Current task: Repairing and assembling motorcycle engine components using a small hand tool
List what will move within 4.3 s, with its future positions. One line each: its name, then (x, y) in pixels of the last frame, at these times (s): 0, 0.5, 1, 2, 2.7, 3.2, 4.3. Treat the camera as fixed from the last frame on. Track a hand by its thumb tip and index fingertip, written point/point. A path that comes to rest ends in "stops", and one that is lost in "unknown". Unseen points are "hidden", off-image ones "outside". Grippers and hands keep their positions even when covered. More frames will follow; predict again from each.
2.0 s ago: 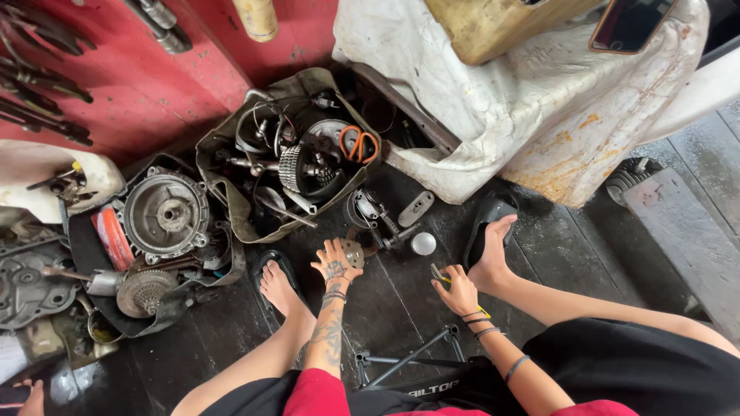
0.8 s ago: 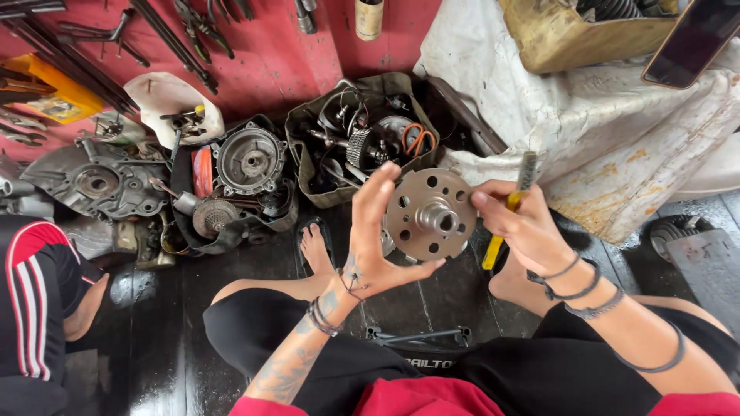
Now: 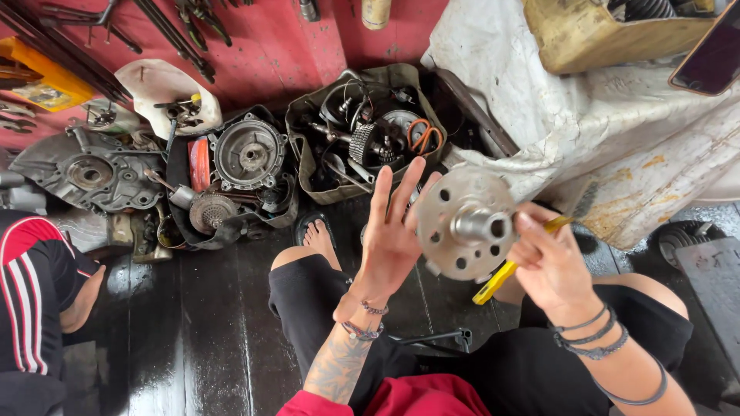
perforated metal disc with central shaft: (466, 223) outside outside (732, 174) (697, 181) (665, 188) (453, 236)
yellow-handled wire brush: (535, 244) (729, 230) outside outside (738, 250) (734, 252) (526, 251)
left hand: (350, 307)/(384, 166) (531, 202)/(502, 142) (511, 238)/(503, 195) (485, 238)/(511, 187) (511, 155)/(489, 180) (489, 183)/(473, 175) (396, 226)/(476, 164)
right hand: (521, 219)/(510, 221) outside outside outside outside (725, 218)/(732, 230) (508, 229)/(496, 235)

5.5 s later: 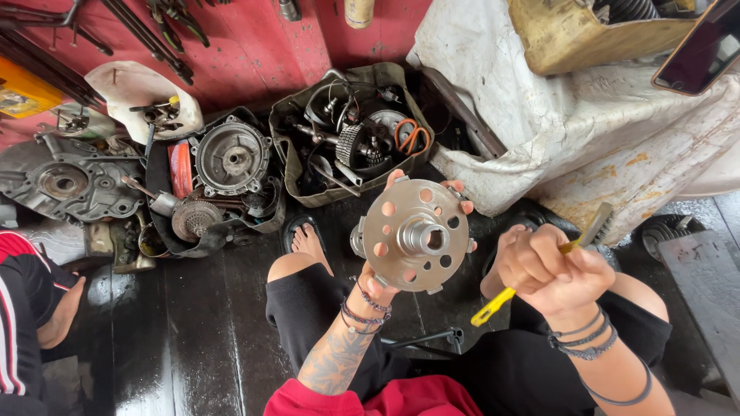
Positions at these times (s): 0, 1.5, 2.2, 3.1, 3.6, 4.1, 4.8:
perforated metal disc with central shaft: (415, 235) (429, 259) (449, 266) (449, 275) (444, 274) (441, 275) (439, 269)
yellow-handled wire brush: (543, 266) (499, 220) (508, 193) (495, 221) (491, 226) (493, 220) (506, 202)
left hand: (399, 173)/(457, 188) (408, 323)/(426, 199) (444, 334)/(454, 218) (437, 337)/(460, 227) (432, 335)/(455, 226) (426, 337)/(451, 226) (422, 329)/(448, 221)
right hand: (572, 260)/(561, 274) (471, 232)/(472, 222) (478, 220)/(489, 221) (471, 256)/(476, 251) (462, 259)/(470, 260) (464, 250)/(474, 249) (471, 221)/(481, 223)

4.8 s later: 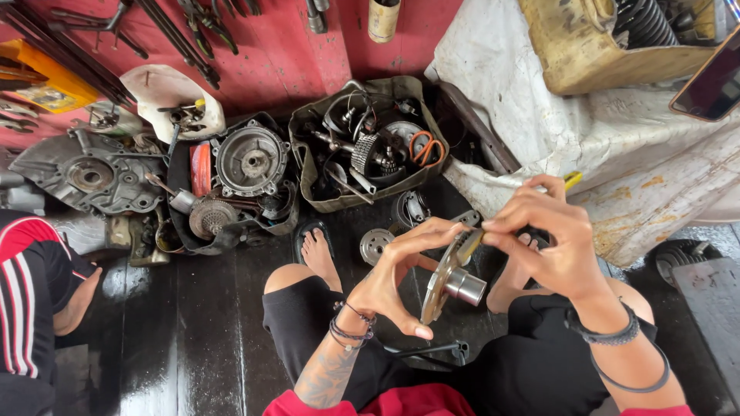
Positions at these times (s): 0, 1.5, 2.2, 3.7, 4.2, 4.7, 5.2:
perforated metal disc with central shaft: (450, 278) (457, 276) (452, 277) (421, 237) (420, 241) (401, 231) (406, 236)
yellow-handled wire brush: (518, 217) (517, 222) (520, 226) (478, 280) (474, 284) (471, 269) (464, 292)
left hand: (430, 336)/(460, 233) (451, 332)/(474, 230) (453, 332)/(463, 234) (432, 310)/(400, 193) (428, 318)/(403, 195) (421, 305)/(374, 187) (412, 311)/(390, 187)
right hand: (483, 234)/(492, 237) (471, 301)/(490, 262) (462, 303)/(490, 268) (454, 276)/(465, 283) (453, 280)/(458, 288) (453, 262)/(455, 260) (446, 288)/(450, 288)

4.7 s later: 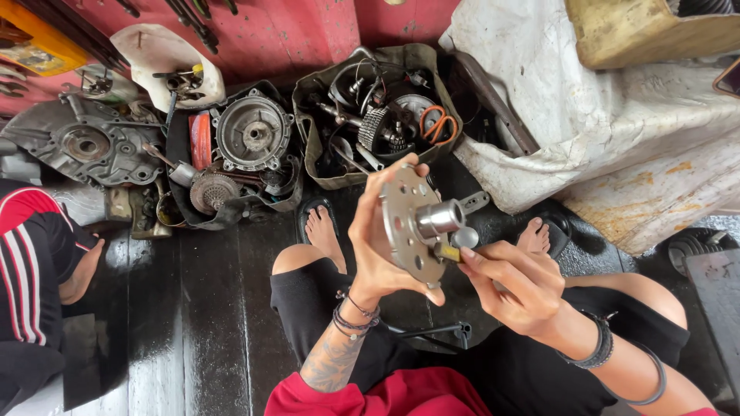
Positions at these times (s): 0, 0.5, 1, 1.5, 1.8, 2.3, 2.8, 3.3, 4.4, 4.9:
perforated metal disc with central shaft: (415, 224) (420, 229) (431, 228) (434, 217) (450, 235) (461, 240) (456, 240) (455, 234) (440, 224) (463, 242)
yellow-handled wire brush: (486, 263) (479, 289) (481, 283) (478, 268) (500, 291) (497, 296) (493, 296) (490, 287) (489, 286) (504, 282)
left hand: (434, 305)/(387, 174) (423, 312)/(404, 174) (448, 309)/(405, 181) (424, 291)/(396, 160) (438, 309)/(430, 176) (449, 315)/(463, 195) (442, 318)/(454, 193) (428, 308)/(459, 176) (445, 292)/(436, 170) (467, 317)/(467, 187)
right hand: (467, 255)/(469, 253) (459, 284)/(464, 284) (469, 280)/(468, 275) (470, 266)/(458, 259) (478, 284)/(478, 269) (481, 283)/(473, 268) (477, 287)/(466, 271) (476, 276)/(468, 259) (470, 276)/(460, 262) (489, 271)/(478, 255)

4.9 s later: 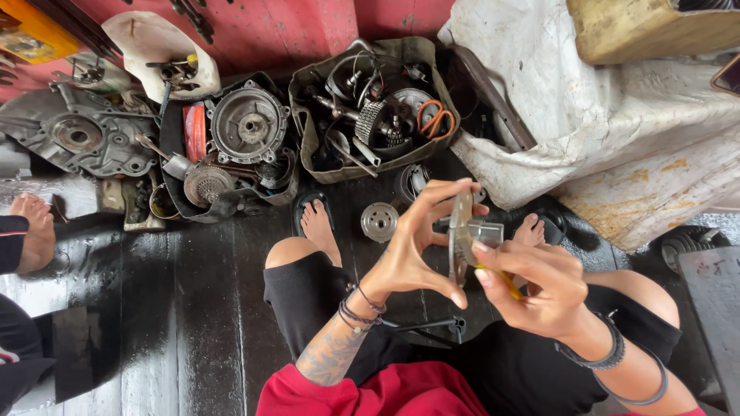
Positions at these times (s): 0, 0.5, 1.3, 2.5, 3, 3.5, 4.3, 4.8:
perforated metal disc with central shaft: (461, 237) (441, 221) (440, 230) (437, 229) (440, 226) (441, 231) (430, 221) (453, 239)
yellow-handled wire brush: (502, 277) (501, 256) (514, 255) (505, 255) (493, 264) (493, 273) (488, 285) (555, 230)
left hand: (464, 312)/(466, 181) (441, 306)/(439, 166) (422, 322)/(439, 175) (425, 313)/(432, 177) (439, 309)/(428, 176) (419, 314)/(429, 186) (408, 281)/(432, 160) (407, 250)/(488, 196)
right hand: (486, 266)/(476, 250) (485, 260)/(468, 240) (475, 267)/(476, 276) (474, 276)/(478, 284) (473, 265)/(476, 274) (471, 270)/(471, 262) (477, 288)/(485, 270) (519, 237)/(514, 239)

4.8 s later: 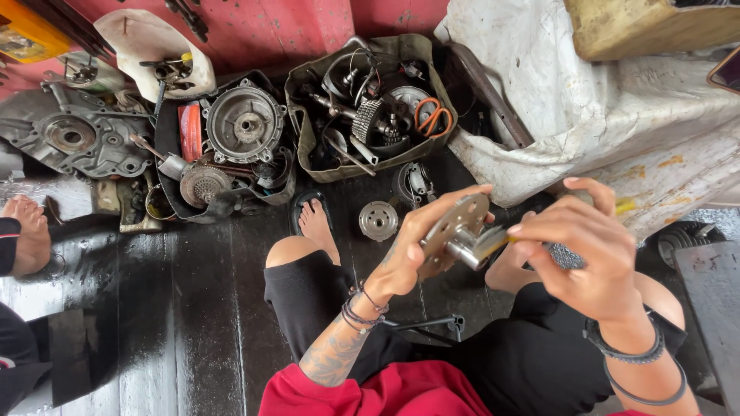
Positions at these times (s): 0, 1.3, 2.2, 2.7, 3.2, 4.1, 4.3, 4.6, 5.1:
perforated metal disc with central shaft: (453, 237) (470, 237) (475, 257) (479, 247) (474, 249) (433, 214) (434, 217) (431, 224) (420, 229)
yellow-handled wire brush: (555, 226) (570, 217) (586, 234) (592, 227) (609, 218) (559, 233) (557, 233) (548, 237) (506, 229)
left hand: (408, 248)/(487, 194) (448, 262)/(496, 210) (452, 276)/(504, 224) (462, 260)/(502, 216) (452, 259)/(499, 215) (393, 204)/(463, 170) (396, 210)/(459, 165) (392, 216)/(452, 175) (384, 225)/(447, 183)
right hand: (519, 234)/(514, 236) (492, 249)/(482, 262) (521, 256)/(502, 264) (520, 243)/(499, 257) (516, 230)/(521, 249) (538, 233)/(548, 226) (535, 232)/(545, 228) (521, 231)/(533, 223) (480, 219)/(490, 213)

